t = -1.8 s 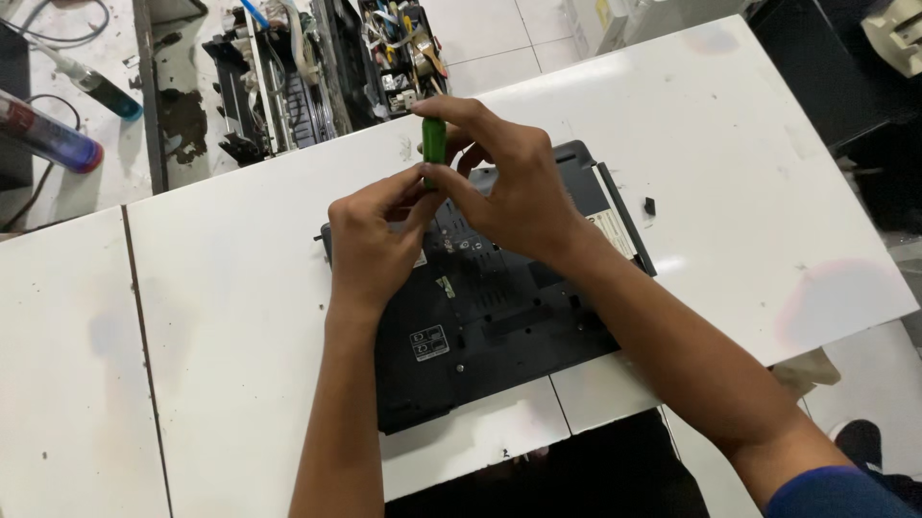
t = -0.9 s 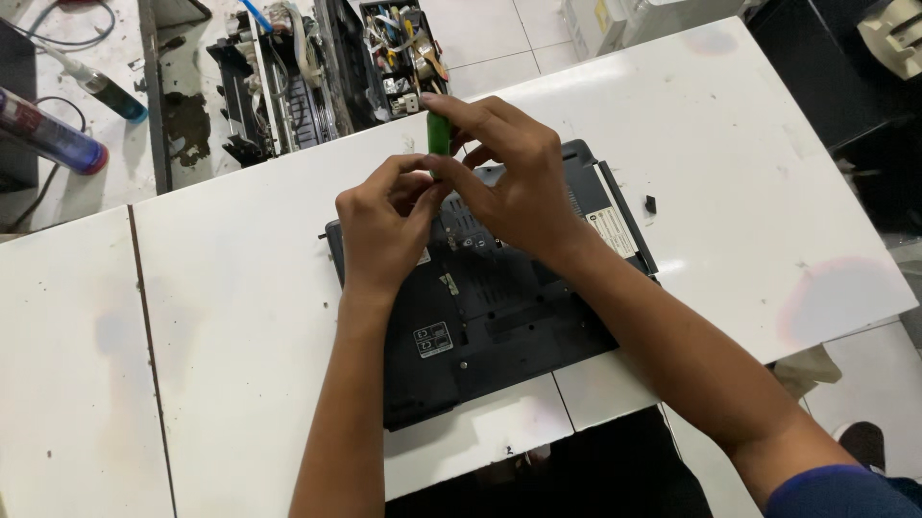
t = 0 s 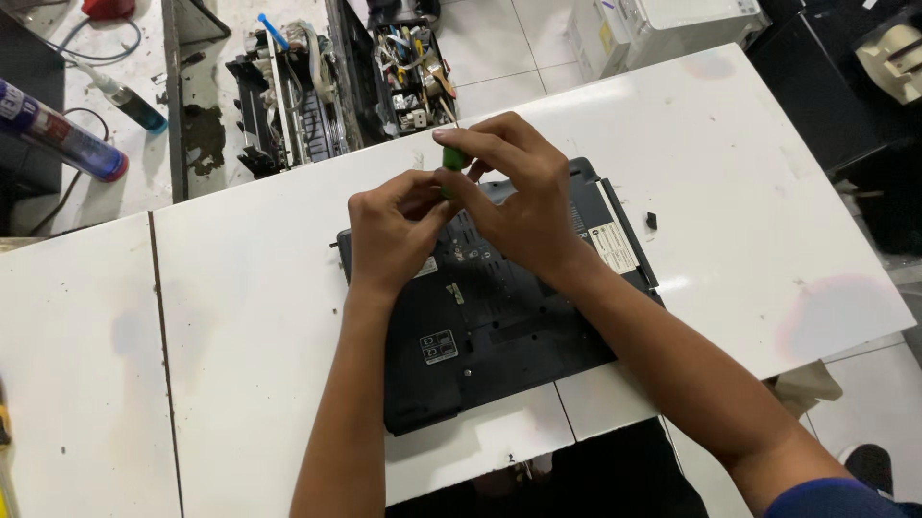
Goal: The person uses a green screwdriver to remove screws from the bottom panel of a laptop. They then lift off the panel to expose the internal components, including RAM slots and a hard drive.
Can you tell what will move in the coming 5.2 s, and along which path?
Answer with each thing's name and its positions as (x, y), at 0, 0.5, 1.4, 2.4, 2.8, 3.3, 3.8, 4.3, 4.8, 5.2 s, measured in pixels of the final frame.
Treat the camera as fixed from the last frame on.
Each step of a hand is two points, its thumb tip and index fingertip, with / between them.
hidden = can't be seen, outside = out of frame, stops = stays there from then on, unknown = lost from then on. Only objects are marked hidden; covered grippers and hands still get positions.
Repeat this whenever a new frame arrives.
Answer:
left hand: (460, 197)/(456, 176) (461, 193)/(444, 172) (459, 196)/(448, 168) (461, 193)/(452, 166) (464, 192)/(457, 166) (449, 200)/(452, 160) (390, 182)/(393, 150) (462, 209)/(443, 193) (455, 194)/(439, 176) (456, 200)/(443, 177)
right hand: (442, 167)/(438, 124) (438, 174)/(440, 132) (440, 168)/(448, 115) (448, 168)/(448, 129) (464, 162)/(456, 128) (457, 164)/(453, 134) (447, 171)/(464, 143) (440, 180)/(458, 160) (436, 175)/(439, 145) (441, 173)/(441, 132)

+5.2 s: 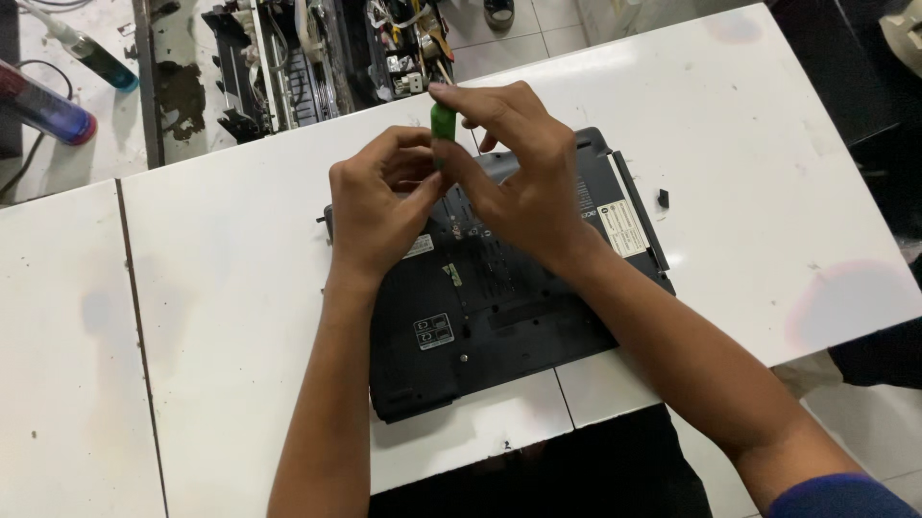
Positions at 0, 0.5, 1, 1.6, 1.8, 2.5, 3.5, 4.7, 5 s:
left hand: (453, 171)/(440, 145) (459, 165)/(447, 139) (460, 171)/(453, 131) (458, 175)/(437, 157) (456, 164)/(458, 133) (441, 173)/(451, 163) (461, 162)/(452, 138) (445, 175)/(439, 156) (451, 174)/(454, 140)
right hand: (437, 141)/(438, 92) (438, 138)/(448, 75) (448, 130)/(453, 73) (432, 140)/(435, 90) (448, 133)/(439, 79) (425, 143)/(418, 101) (444, 123)/(448, 80) (437, 130)/(434, 93) (454, 127)/(440, 80)

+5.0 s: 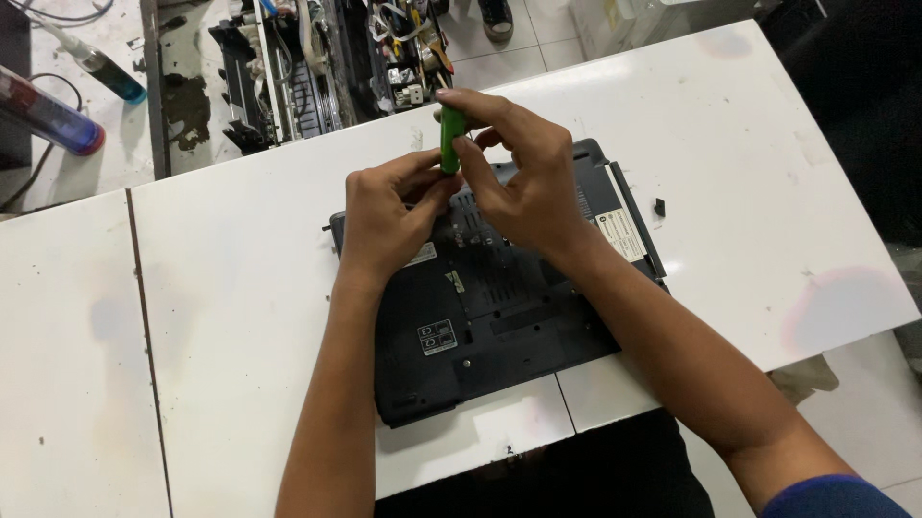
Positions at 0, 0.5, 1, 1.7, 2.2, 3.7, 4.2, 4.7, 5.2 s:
left hand: (454, 184)/(457, 152) (461, 182)/(458, 163) (463, 175)/(454, 149) (467, 180)/(455, 152) (460, 187)/(459, 171) (459, 178)/(450, 161) (458, 185)/(454, 146) (467, 181)/(455, 154) (465, 179)/(457, 139)
right hand: (458, 140)/(445, 96) (450, 141)/(464, 93) (449, 141)/(444, 97) (447, 147)/(451, 97) (437, 156)/(453, 108) (445, 145)/(459, 73) (440, 144)/(439, 92) (450, 140)/(449, 91) (458, 135)/(454, 86)

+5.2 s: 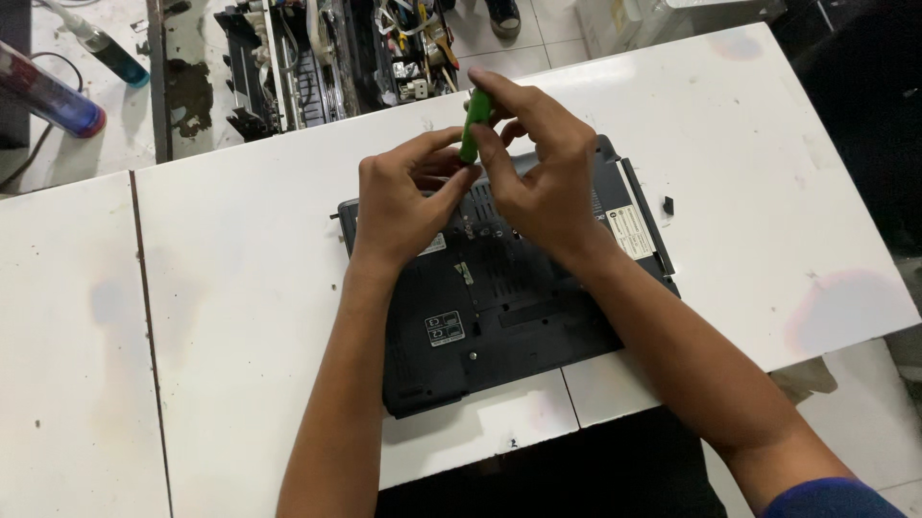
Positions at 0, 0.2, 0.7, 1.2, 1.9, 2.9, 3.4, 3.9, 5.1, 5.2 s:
green screwdriver: (471, 144) (473, 144) (468, 150) (460, 148) (470, 150) (482, 175) (483, 168) (477, 168) stops
left hand: (478, 169)/(472, 129) (479, 170)/(469, 145) (481, 174)/(467, 150) (472, 168)/(469, 141) (481, 175)/(452, 167) (492, 207)/(477, 175) (480, 211)/(474, 178) (482, 211)/(477, 171) (496, 209)/(483, 176) (484, 198)/(486, 165)
right hand: (475, 124)/(476, 72) (475, 129)/(475, 69) (464, 136)/(467, 76) (462, 140)/(462, 95) (451, 145)/(455, 96) (467, 162)/(469, 122) (466, 162)/(491, 110) (472, 157)/(481, 112) (474, 167)/(461, 127) (482, 162)/(464, 118)

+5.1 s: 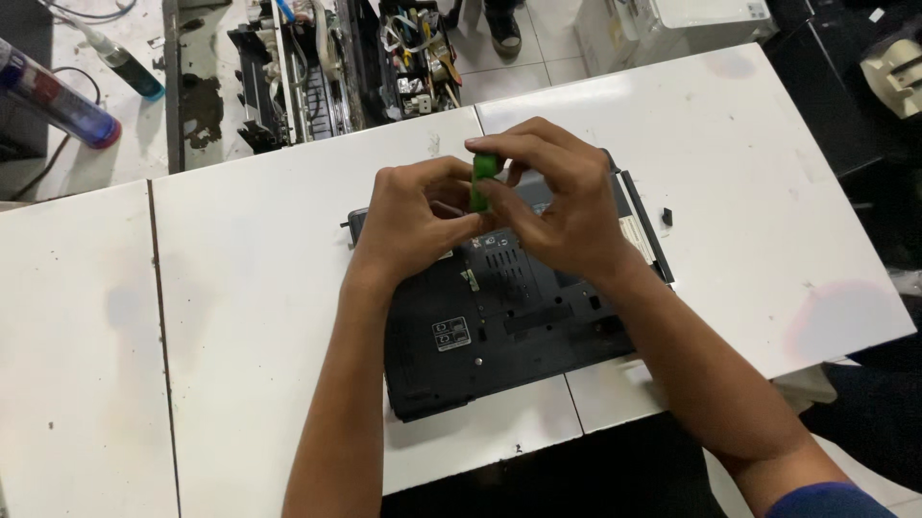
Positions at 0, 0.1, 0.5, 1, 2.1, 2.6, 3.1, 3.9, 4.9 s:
green screwdriver: (481, 194) (483, 188) (485, 185) (486, 179) (514, 178) (498, 198) (492, 155) (554, 97) (543, 126)
left hand: (503, 220)/(490, 189) (491, 210)/(494, 179) (501, 208)/(494, 172) (501, 206)/(481, 175) (516, 216)/(501, 171) (444, 173)/(436, 161) (432, 168)/(428, 160) (439, 173)/(441, 171) (450, 176)/(453, 171)
right hand: (483, 180)/(472, 143) (491, 176)/(475, 135) (492, 170)/(481, 122) (492, 168)/(473, 118) (518, 168)/(533, 107) (498, 195)/(503, 142) (496, 157)/(494, 100) (559, 96)/(567, 40) (541, 127)/(541, 81)

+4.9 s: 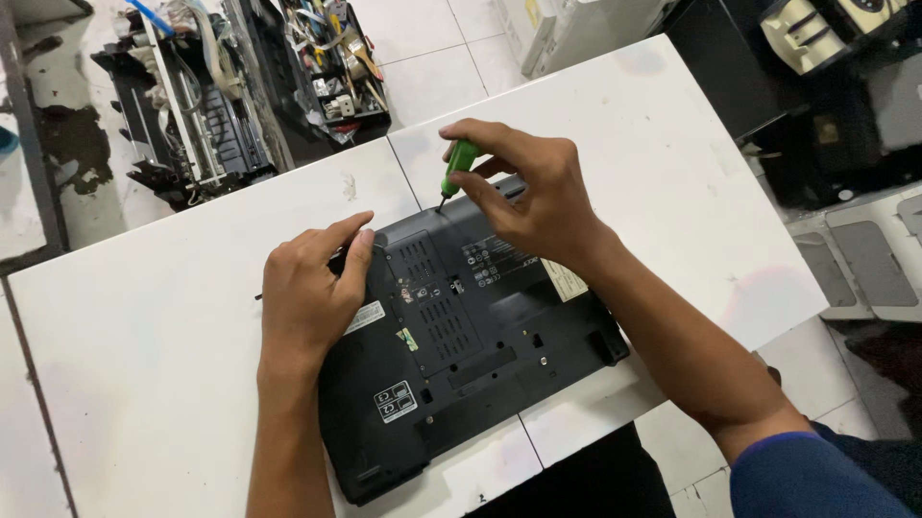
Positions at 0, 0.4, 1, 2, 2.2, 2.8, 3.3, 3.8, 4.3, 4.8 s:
green screwdriver: (454, 177) (433, 181) (454, 167) (511, 153) (512, 149) (517, 144) (506, 148) (511, 143) stops
left hand: (366, 230)/(369, 218) (361, 228)/(361, 210) (444, 187)/(445, 153) (507, 174)/(503, 143) (506, 173)/(508, 143) (512, 172)/(511, 147) (517, 167)/(504, 151) (515, 160)/(522, 139) stops
right hand: (453, 175)/(443, 130) (428, 183)/(411, 135) (450, 157)/(459, 112) (514, 144)/(516, 107) (509, 142)/(522, 107) (502, 132)/(527, 112) (503, 139)/(514, 95) (523, 131)/(526, 106) (518, 120)/(529, 101) (519, 122)/(527, 83)

